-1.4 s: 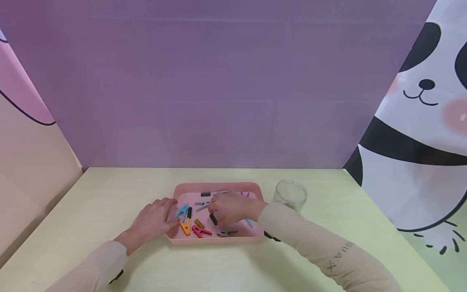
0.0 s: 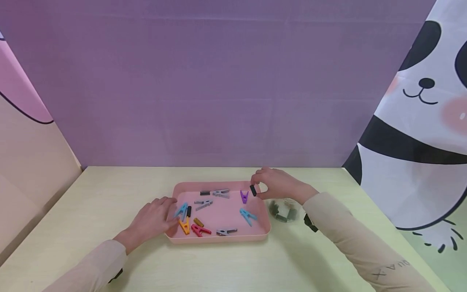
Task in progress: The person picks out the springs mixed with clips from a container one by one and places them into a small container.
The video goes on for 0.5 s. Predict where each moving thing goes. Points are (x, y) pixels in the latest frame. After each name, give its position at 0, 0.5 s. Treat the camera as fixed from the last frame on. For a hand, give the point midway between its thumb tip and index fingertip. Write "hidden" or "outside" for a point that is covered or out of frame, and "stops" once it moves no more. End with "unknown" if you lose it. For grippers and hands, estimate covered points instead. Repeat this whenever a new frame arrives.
black spring: (253, 191) (269, 182)
right hand: (263, 190) (278, 181)

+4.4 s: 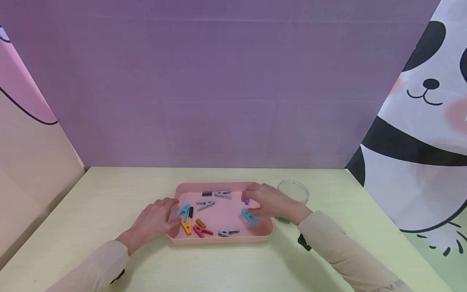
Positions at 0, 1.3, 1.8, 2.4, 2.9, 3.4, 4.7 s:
gold spring: (201, 223) (201, 223) (201, 223) (201, 223) (200, 223) (201, 221) (229, 210)
right hand: (254, 205) (222, 216) (216, 221) (214, 221) (214, 222) (214, 222) (241, 210)

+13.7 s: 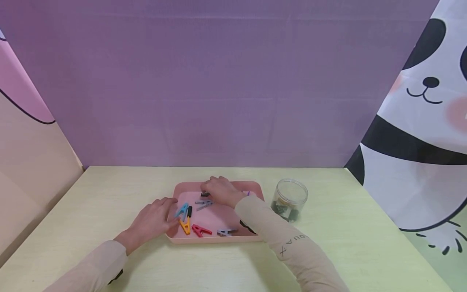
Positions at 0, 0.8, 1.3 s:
black coil spring: (205, 194) (208, 191) (215, 189)

